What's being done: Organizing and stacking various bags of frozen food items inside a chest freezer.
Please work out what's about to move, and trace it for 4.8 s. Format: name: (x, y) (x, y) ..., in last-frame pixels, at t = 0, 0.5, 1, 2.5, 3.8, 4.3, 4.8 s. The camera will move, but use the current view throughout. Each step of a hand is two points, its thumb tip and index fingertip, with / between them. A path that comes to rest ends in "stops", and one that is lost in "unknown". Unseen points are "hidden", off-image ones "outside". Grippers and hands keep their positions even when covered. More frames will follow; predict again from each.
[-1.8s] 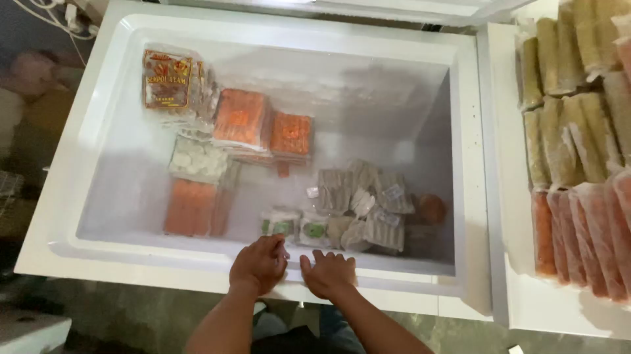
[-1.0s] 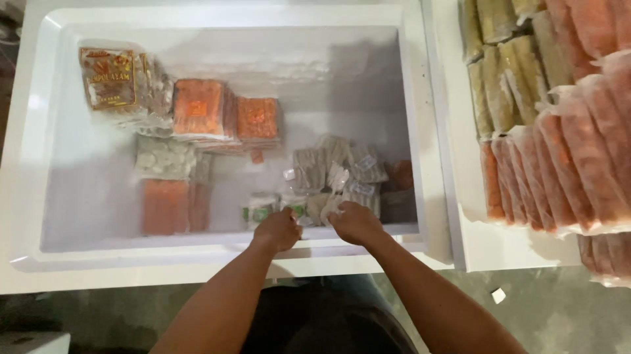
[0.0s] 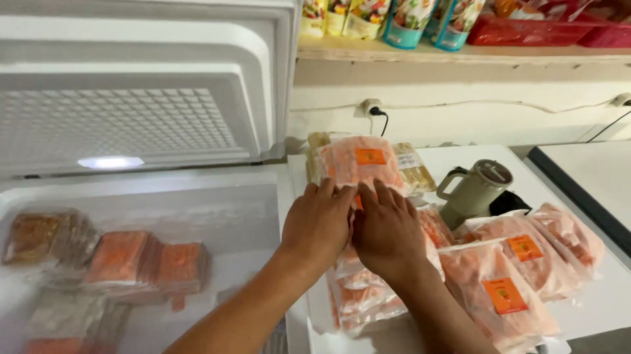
pink cloth: hidden hidden hidden (394, 232) (396, 236) (393, 236) (406, 235)
clear bag of orange skewers: (432, 226) (432, 226) (432, 226) (416, 225) (424, 221) (423, 218) (429, 216)
left hand: (349, 214)/(348, 197) (354, 211)/(357, 198) (450, 174)/(438, 173) (388, 215)/(395, 225) (386, 215)/(389, 221) (382, 216)/(384, 222) (391, 211)/(391, 217)
right hand: (358, 213)/(363, 184) (361, 215)/(359, 203) (452, 177)/(443, 165) (414, 198)/(406, 203) (426, 193)/(416, 198) (431, 194)/(418, 198) (435, 198)/(426, 195)

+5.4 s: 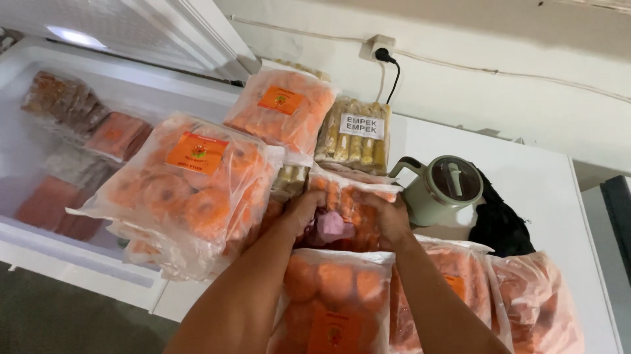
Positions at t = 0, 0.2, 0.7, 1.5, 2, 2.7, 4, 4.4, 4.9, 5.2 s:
pink cloth: (331, 227) (331, 228) (332, 228) (330, 232) (332, 231) (333, 219) (340, 143) (155, 75) outside outside
clear bag of orange skewers: (348, 211) (349, 211) (350, 212) (347, 214) (349, 211) (355, 197) (385, 121) (185, 13) outside outside
clear bag of orange skewers: hidden hidden hidden (351, 181) (352, 177) (365, 159) (423, 24) outside outside outside
left hand: (324, 199)/(320, 207) (323, 200)/(319, 206) (324, 200)/(321, 207) (320, 207)/(322, 206) (321, 204)/(322, 202) (332, 188)/(329, 190) (333, 72)/(325, 91) outside outside outside
right hand: (361, 195)/(371, 183) (359, 195)/(375, 182) (360, 196)/(369, 182) (358, 204)/(368, 187) (362, 202)/(373, 184) (369, 187)/(382, 164) (419, 59)/(431, 42) outside outside outside

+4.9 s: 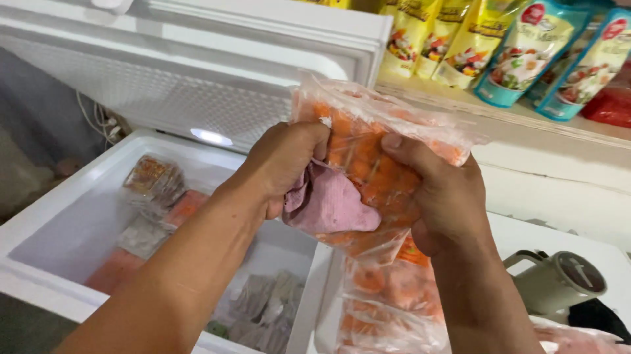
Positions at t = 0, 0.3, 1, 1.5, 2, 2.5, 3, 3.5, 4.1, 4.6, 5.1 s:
pink cloth: (327, 202) (242, 222) (199, 244) (201, 264) (220, 285) (233, 306) (239, 319) (219, 317) hidden hidden hidden
clear bag of orange skewers: (367, 172) (268, 205) (216, 235) (216, 247) (236, 273) (244, 297) (247, 307) (242, 300) (231, 252) (222, 254) (222, 235)
clear bag of orange skewers: (389, 106) (320, 147) (261, 217) (264, 259) hidden hidden hidden hidden hidden hidden (268, 353)
left hand: (326, 142)/(318, 154) (241, 173)/(231, 181) (203, 215)/(194, 221) (207, 236)/(209, 240) (229, 259)/(230, 266) (241, 287)/(236, 295) (242, 301)/(231, 297) (225, 303)/(222, 306) (224, 237)/(231, 252) (216, 239)/(222, 244) (222, 241)/(231, 241)
right hand: (392, 141)/(397, 123) (281, 170)/(288, 159) (224, 205)/(241, 203) (225, 228)/(231, 226) (245, 258)/(246, 261) (255, 280)/(252, 285) (252, 293)/(265, 299) (250, 289)/(254, 290) (247, 240)/(244, 244) (247, 245)/(236, 244) (210, 234)/(217, 229)

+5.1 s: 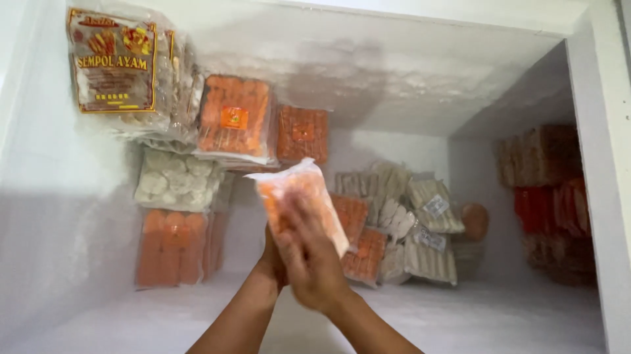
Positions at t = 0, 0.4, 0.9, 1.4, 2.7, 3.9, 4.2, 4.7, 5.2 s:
pink cloth: hidden (340, 199) (357, 202) (372, 204) (392, 259) (362, 179) (356, 136) (369, 171) (383, 207)
clear bag of orange skewers: (301, 211) (308, 253) (306, 236) (304, 232) (340, 191) (325, 148) (309, 129) (314, 126) (316, 124)
clear bag of orange skewers: (347, 218) (347, 218) (347, 218) (347, 218) (347, 218) (347, 218) (347, 218) (347, 218) (345, 197)
left hand: (308, 226)/(314, 201) (279, 214)/(303, 201) (278, 200)/(301, 199) (301, 234)/(309, 218) (318, 211)/(329, 207) (315, 186)/(314, 183) (304, 166)/(304, 171) (311, 164)/(309, 166) (342, 215)/(319, 214)
right hand: (285, 238)/(287, 206) (348, 196)/(353, 180) (305, 226)/(306, 214) (363, 199)/(367, 193) (426, 201)/(375, 197) (347, 158)/(354, 154) (338, 138)/(354, 132) (336, 147)/(345, 142) (357, 210)/(365, 222)

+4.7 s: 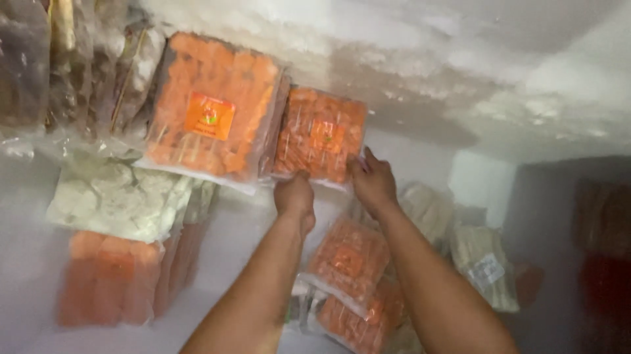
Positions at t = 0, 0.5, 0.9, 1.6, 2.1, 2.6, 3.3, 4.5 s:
pink cloth: (391, 206) (395, 267) (399, 316) (436, 264) (448, 277) (484, 318) hidden (391, 288)
clear bag of orange skewers: (320, 136) (333, 140) stops
clear bag of orange skewers: (347, 262) (340, 252) (349, 270) (347, 299) (379, 286) (305, 306) (300, 297) (337, 229)
left hand: (306, 171)/(302, 171) (332, 252)/(301, 235) (338, 264)/(338, 260) outside/(371, 317) (390, 308)/(359, 277) (364, 304)/(349, 286) (302, 267)/(310, 260) (332, 249)/(319, 233)
right hand: (352, 158)/(367, 150) (355, 252)/(361, 268) (377, 289)/(375, 282) (434, 256)/(425, 255) outside/(397, 352) (495, 327)/(499, 278) outside/(370, 338) (366, 286)/(370, 279)

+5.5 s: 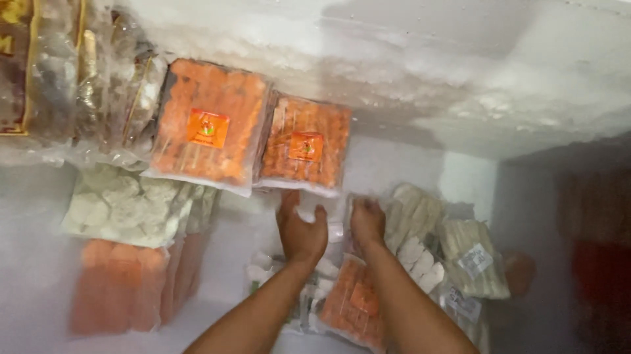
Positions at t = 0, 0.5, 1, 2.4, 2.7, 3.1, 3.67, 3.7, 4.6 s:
pink cloth: hidden hidden hidden hidden hidden (369, 350) (345, 183) (344, 176) (320, 331)
clear bag of orange skewers: (353, 300) (369, 296) (371, 302) outside outside (283, 345) (288, 151) (288, 151) (265, 138)
left hand: (322, 205)/(304, 182) (315, 188)/(307, 190) (346, 305)/(325, 273) (268, 301)/(271, 282) (274, 334)/(282, 300) (284, 280)/(271, 249) (297, 198)/(287, 155) (295, 202)/(290, 160) outside/(271, 308)
right hand: (358, 198)/(356, 200) (365, 293)/(384, 274) (377, 299)/(384, 277) outside/(312, 318) (353, 305)/(346, 304) (355, 291)/(346, 277) (333, 168)/(339, 162) (331, 168)/(340, 161) (315, 334)/(318, 316)

